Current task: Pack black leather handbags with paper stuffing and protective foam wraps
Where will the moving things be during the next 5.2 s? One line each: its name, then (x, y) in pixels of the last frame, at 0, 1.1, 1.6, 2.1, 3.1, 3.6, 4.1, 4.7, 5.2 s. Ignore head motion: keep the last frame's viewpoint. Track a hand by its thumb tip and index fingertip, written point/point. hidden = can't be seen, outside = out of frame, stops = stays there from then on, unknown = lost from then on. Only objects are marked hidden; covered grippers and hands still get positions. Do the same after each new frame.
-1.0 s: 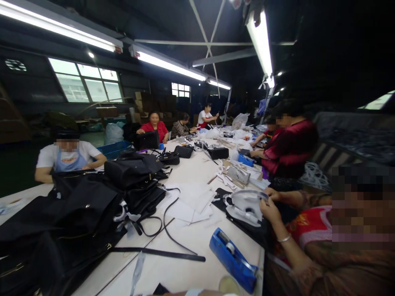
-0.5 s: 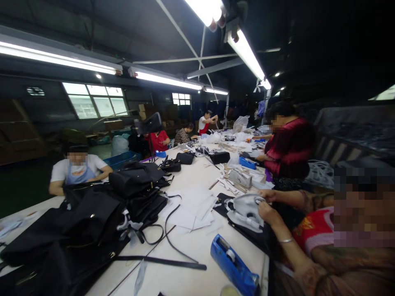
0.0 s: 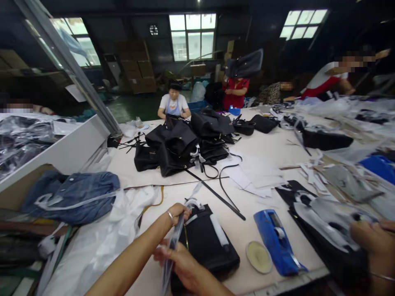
black handbag with foam-wrapped straps: (206, 245) (203, 242) (220, 203) (273, 156) stops
black leather backpack with gold zipper: (188, 155) (188, 155) (188, 155) (189, 149) (175, 147) (160, 214) (176, 242) stops
left hand: (191, 209)/(191, 210) (178, 242)/(175, 242) unknown
right hand: (167, 246)/(164, 243) (209, 220)/(214, 212) (236, 184)/(230, 179) (274, 156)/(272, 158) (205, 140)/(207, 123) (185, 204)/(184, 209) unknown

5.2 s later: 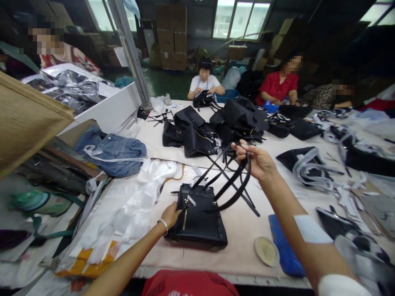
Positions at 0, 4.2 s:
right hand: (240, 148)/(239, 142) outside

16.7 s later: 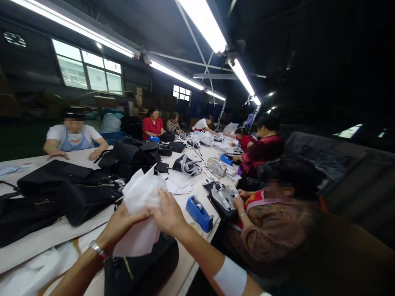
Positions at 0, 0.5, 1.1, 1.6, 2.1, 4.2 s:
stack of white foam sheets: (141, 210) (173, 191) (170, 200) (172, 197) (175, 184) (176, 182)
pile of white paper sheets: (179, 184) (179, 184) (179, 184) (179, 184) (173, 176) (171, 171)
left hand: (151, 208)/(147, 194) (175, 188)/(171, 188) (168, 198)/(163, 203) (169, 196)/(165, 201) (171, 184)/(171, 188) (171, 180)/(162, 182)
right hand: (151, 207)/(159, 188) (173, 188)/(174, 183) (181, 191)/(172, 184) (179, 186)/(172, 183) (180, 172)/(175, 170) (179, 177)/(175, 175)

